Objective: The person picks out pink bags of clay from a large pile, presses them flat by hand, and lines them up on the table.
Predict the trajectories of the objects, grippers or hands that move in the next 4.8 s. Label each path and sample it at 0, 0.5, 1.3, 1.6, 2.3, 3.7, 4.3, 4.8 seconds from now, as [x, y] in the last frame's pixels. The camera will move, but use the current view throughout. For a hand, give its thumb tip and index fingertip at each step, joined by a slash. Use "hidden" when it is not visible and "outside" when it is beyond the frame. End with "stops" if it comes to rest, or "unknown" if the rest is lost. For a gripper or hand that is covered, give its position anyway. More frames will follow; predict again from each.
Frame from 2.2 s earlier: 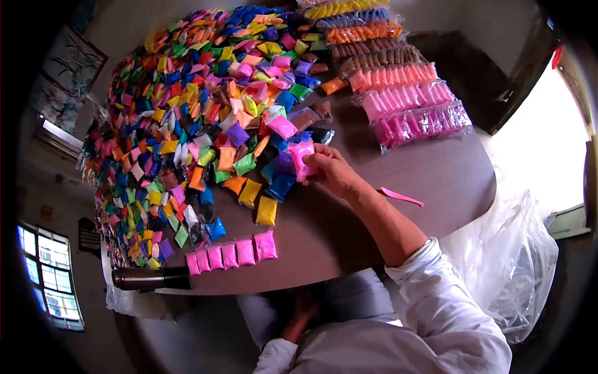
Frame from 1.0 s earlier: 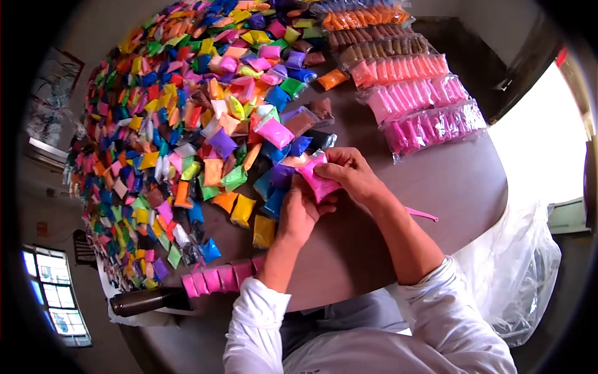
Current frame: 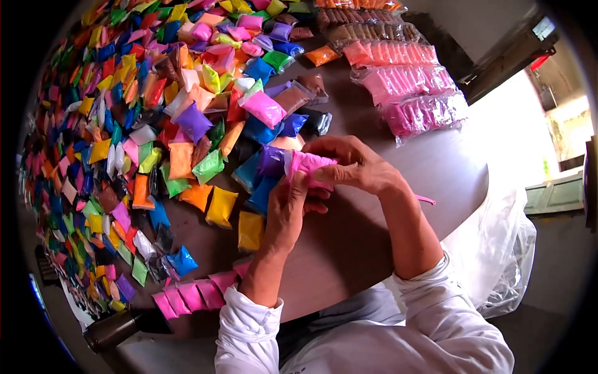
pink clay bag: [309, 170] [313, 171] [313, 169] [318, 164] [318, 164] [315, 163] [318, 167] [322, 173]
left hand: [301, 173]/[318, 169] [297, 174]/[320, 176] [304, 175]/[325, 185] [310, 176]/[327, 183] [311, 178]/[326, 181] [313, 180]/[328, 184] [317, 183]/[333, 188] [323, 188]/[338, 198]
right hand: [317, 168]/[305, 159] [311, 163]/[306, 159] [317, 162]/[308, 163] [315, 176]/[308, 167] [321, 163]/[316, 159] [323, 162]/[313, 167] [316, 166]/[315, 167] [331, 150]/[317, 165]

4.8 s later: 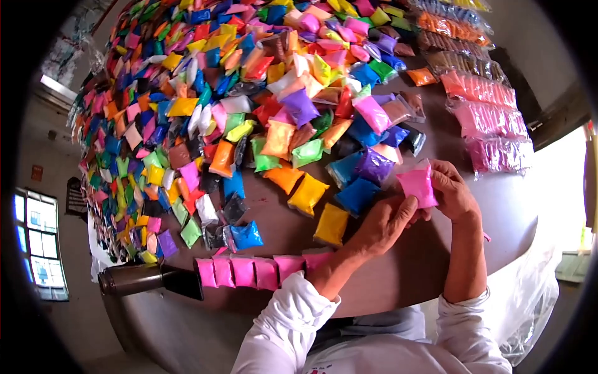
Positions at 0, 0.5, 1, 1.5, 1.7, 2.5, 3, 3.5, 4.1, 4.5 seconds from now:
pink clay bag: [418, 187] [434, 189] [396, 219] [358, 259] [381, 249] [380, 248] [379, 248] [351, 265] [339, 266] [345, 262]
left hand: [417, 200]/[422, 213] [414, 201]/[415, 219] [443, 282]/[437, 274] [443, 280]/[436, 274] [447, 275]/[440, 269] [442, 272]/[438, 266] [442, 269]/[437, 263] [431, 278]/[426, 272] [435, 276]/[430, 271] [441, 271]/[436, 266]
right hand: [432, 168]/[415, 179] [446, 179]/[433, 176] [401, 219]/[396, 205] [362, 259]/[362, 243] [385, 250]/[387, 235] [318, 263]/[323, 253] [380, 250]/[380, 230] [348, 256]/[354, 248] [329, 269]/[326, 255] [280, 292]/[271, 283]

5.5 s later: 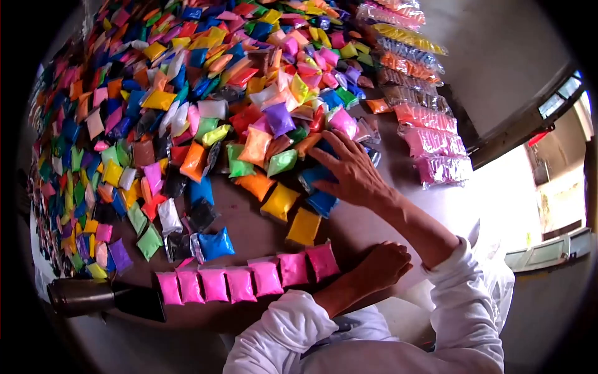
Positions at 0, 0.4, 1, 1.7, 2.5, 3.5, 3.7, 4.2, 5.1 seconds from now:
pink clay bag: hidden hidden hidden hidden hidden [386, 145] [388, 166] [390, 162] [384, 192]
pink clay bag: hidden hidden hidden hidden hidden [408, 169] [412, 186] [429, 192] [429, 192]
left hand: [410, 266]/[404, 261] [410, 265]/[411, 258] [408, 266]/[409, 260] [410, 266]/[403, 262] [409, 267]/[404, 261] [409, 266]/[402, 264] [411, 264]/[404, 263] [415, 260]/[407, 259] [392, 207]/[394, 212]
right hand: [324, 179]/[316, 149] [307, 138]/[310, 104] [304, 198]/[294, 157] [365, 129]/[357, 123] [331, 129]/[329, 116] [401, 151]/[382, 151] [408, 168]/[388, 167] [403, 166]/[395, 166] [403, 203]/[387, 197]

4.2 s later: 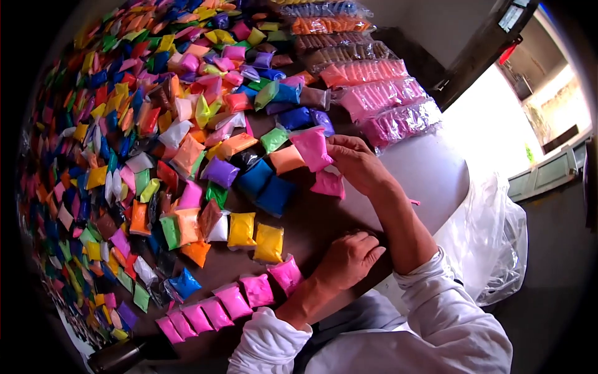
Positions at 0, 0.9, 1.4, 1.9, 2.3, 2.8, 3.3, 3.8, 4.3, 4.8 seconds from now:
pink clay bag: [311, 148] [312, 187] [318, 185] [319, 182] [316, 183] [311, 178] [311, 179] [317, 182] [323, 185] [323, 194]
left hand: [382, 247]/[373, 248] [326, 201]/[338, 201] [331, 202]/[339, 201] [321, 202]/[330, 201] [324, 202]/[333, 203] [315, 200]/[331, 204] [319, 200]/[332, 205] [323, 202]/[333, 204] [316, 199]/[328, 207] [318, 200]/[327, 196]
right hand: [329, 146]/[320, 150] [334, 196]/[320, 190] [325, 188]/[319, 183] [325, 174]/[322, 183] [322, 176]/[321, 185] [326, 178]/[322, 184] [325, 190]/[314, 183] [319, 180]/[316, 182] [322, 185]/[314, 174] [315, 191]/[309, 181]

